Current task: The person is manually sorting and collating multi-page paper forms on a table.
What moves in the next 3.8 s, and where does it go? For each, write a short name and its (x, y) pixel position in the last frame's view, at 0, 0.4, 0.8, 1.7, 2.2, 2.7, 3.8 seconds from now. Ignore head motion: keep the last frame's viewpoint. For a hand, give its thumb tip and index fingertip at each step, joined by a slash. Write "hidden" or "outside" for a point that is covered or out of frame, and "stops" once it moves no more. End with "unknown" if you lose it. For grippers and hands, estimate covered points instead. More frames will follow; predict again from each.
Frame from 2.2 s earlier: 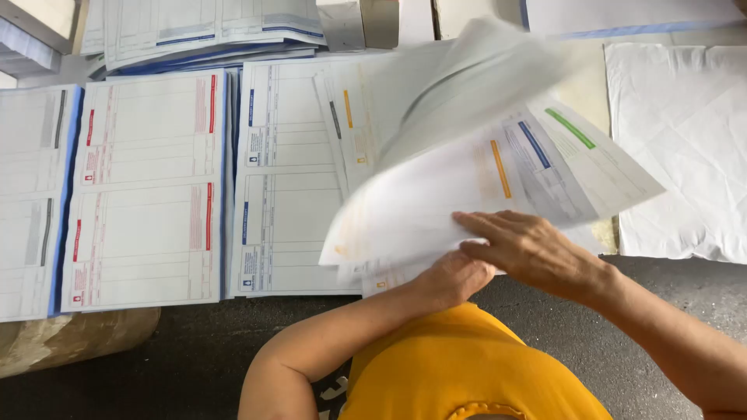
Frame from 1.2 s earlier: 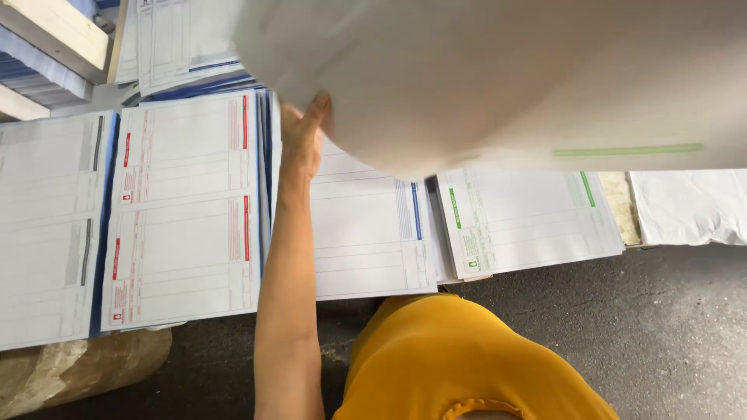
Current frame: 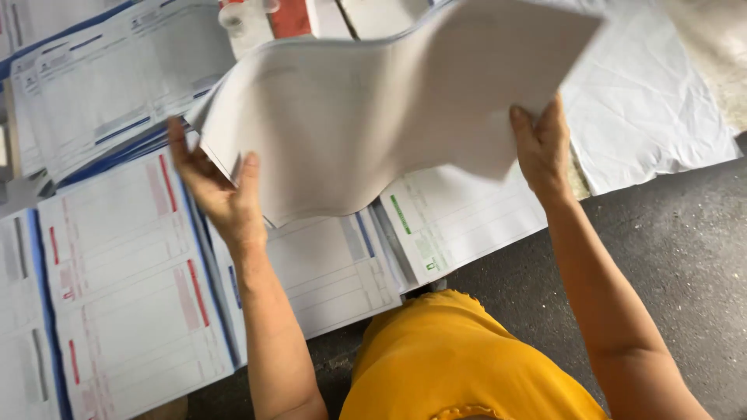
bundle of collated forms: (391, 117) (581, 89) (642, 98) hidden hidden hidden hidden
left hand: (257, 156)/(176, 133) (282, 220)/(255, 199) (321, 224)/(305, 211) (229, 265)/(205, 249) outside outside outside
right hand: (512, 111)/(533, 73) (669, 144)/(687, 118) (688, 153)/(713, 148) (515, 104)/(512, 79) (300, 269)/(285, 261) (287, 279)/(275, 267) (218, 291)/(200, 285)

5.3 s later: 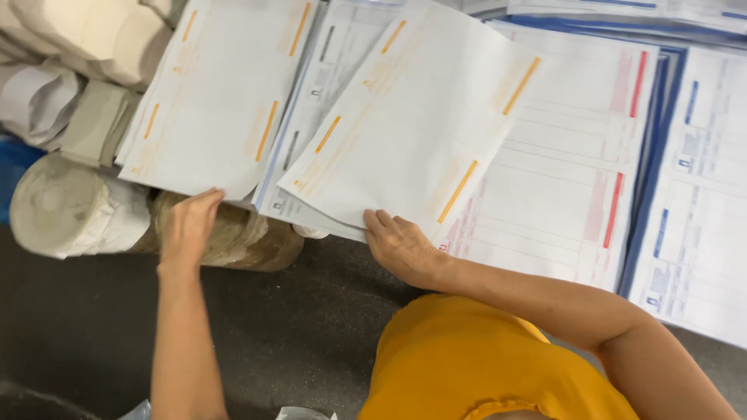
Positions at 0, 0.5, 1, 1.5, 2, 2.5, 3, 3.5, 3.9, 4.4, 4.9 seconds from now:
set of forms with orange-printed top sheet: (409, 123) (404, 119) (472, 12) (610, 150) (597, 158) (598, 166) (589, 167) outside outside outside (741, 196)
set of forms with orange-printed top sheet: (219, 93) (214, 97) (215, 87) (211, 82) (285, 115) (315, 135) (307, 137) (401, 128) (506, 150) (491, 161) (495, 161)
left hand: (216, 202)/(220, 191) (202, 205)/(195, 198) (184, 184)/(178, 190) (167, 167)/(162, 172) (343, 221)/(356, 200) (345, 227)/(346, 225) (326, 208)/(326, 207) (437, 217)/(470, 212) (524, 284)/(532, 262) (500, 256)/(487, 253) (508, 260)/(499, 258)
right hand: (385, 244)/(381, 231) (374, 227)/(387, 223) (512, 147)/(470, 126) (527, 281)/(526, 243) (552, 269)/(552, 265) (586, 244)/(594, 221) (585, 242)/(571, 226) outside (708, 337)/(711, 294) (724, 345)/(704, 303) (721, 348)/(698, 314)

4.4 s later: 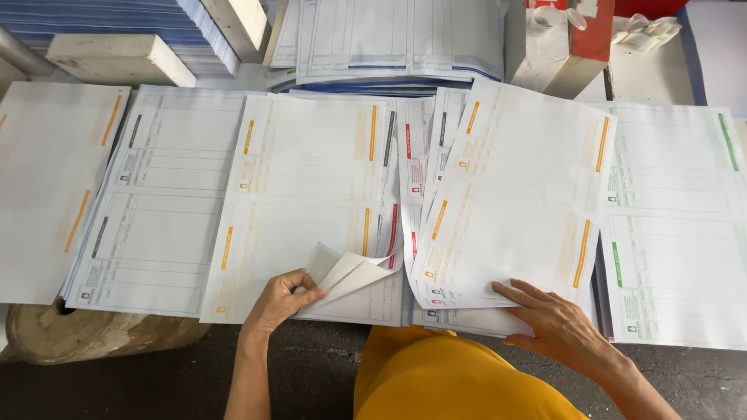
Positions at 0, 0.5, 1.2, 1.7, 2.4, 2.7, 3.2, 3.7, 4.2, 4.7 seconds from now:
left hand: (324, 296)/(316, 294) (326, 299)/(322, 299) (335, 337)/(336, 318) (330, 336)/(335, 318) (328, 336)/(329, 325) (330, 336)/(329, 327) (335, 329)/(331, 327) (329, 318)/(323, 315) (318, 311)/(311, 311) (317, 295)/(315, 291)
right hand: (507, 342)/(494, 306) (508, 345)/(495, 316) (505, 334)/(491, 315) (504, 332)/(493, 317) (499, 333)/(499, 329) (501, 333)/(498, 327) (503, 332)/(501, 328) (503, 330)/(500, 321) (508, 322)/(504, 315) (510, 314)/(512, 317)

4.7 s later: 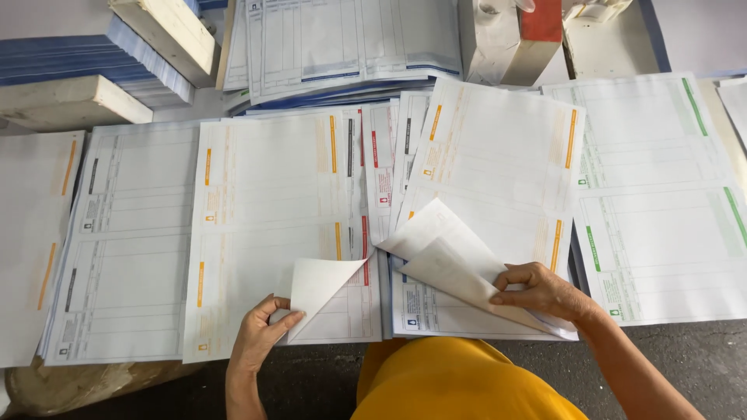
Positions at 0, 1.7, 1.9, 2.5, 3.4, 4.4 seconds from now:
set of forms with orange-printed top sheet: (490, 192) (481, 193) (525, 203) (614, 222) outside (720, 178)
set of forms with orange-printed top sheet: (271, 237) (268, 226) (372, 199) (454, 214) (544, 201) (563, 190)
left hand: (299, 313)/(298, 309) (309, 297)/(324, 291) (421, 300)/(432, 290) (447, 310)/(438, 302) (576, 317)/(605, 314) (658, 245)/(659, 245)
right hand: (490, 301)/(493, 303) (545, 232)/(525, 222) unknown

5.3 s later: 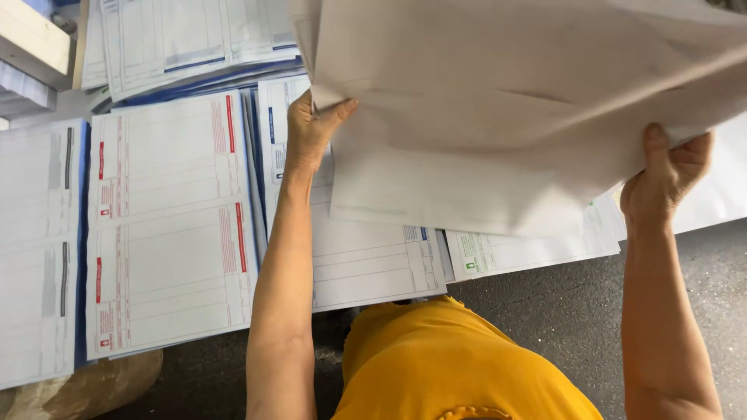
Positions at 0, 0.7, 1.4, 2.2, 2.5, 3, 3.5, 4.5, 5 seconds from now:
set of forms with orange-printed top sheet: (514, 111) (516, 104) (676, 157) (674, 152) (671, 154) (701, 147) hidden hidden hidden
left hand: (352, 102)/(344, 86) (353, 103)/(318, 55) (357, 188)/(352, 165) (359, 182)/(354, 166) (356, 182)/(353, 166) (406, 143)/(398, 117) (590, 57)/(586, 56) (565, 41)/(562, 49) (559, 40)/(556, 47)
right hand: (637, 139)/(659, 118) (628, 156)/(691, 127) (730, 248)/outside (719, 221)/(736, 227) (697, 220)/(728, 230) outside (732, 41)/(734, 45) (732, 23)/(705, 32) (727, 27)/(711, 29)

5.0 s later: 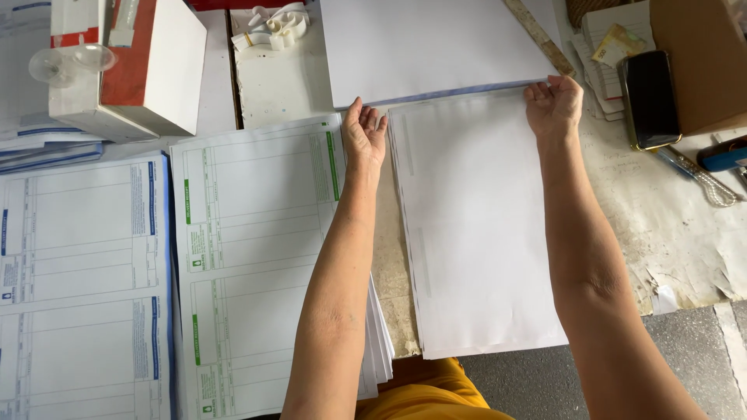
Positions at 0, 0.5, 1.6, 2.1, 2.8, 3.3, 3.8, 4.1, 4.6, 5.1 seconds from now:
stack of face-down white forms: (479, 222) (492, 214) (495, 225) (492, 215) (403, 244) hidden hidden hidden hidden hidden
left hand: (356, 101)/(362, 106) (418, 190)/(391, 174) (421, 185)/(412, 159) (425, 189)/(408, 151) (269, 244)/(272, 222) outside outside outside outside outside
right hand: (554, 78)/(546, 78) (577, 193)/(599, 180) (560, 169)/(576, 165) (553, 161)/(573, 152) (321, 140)/(325, 139) unknown

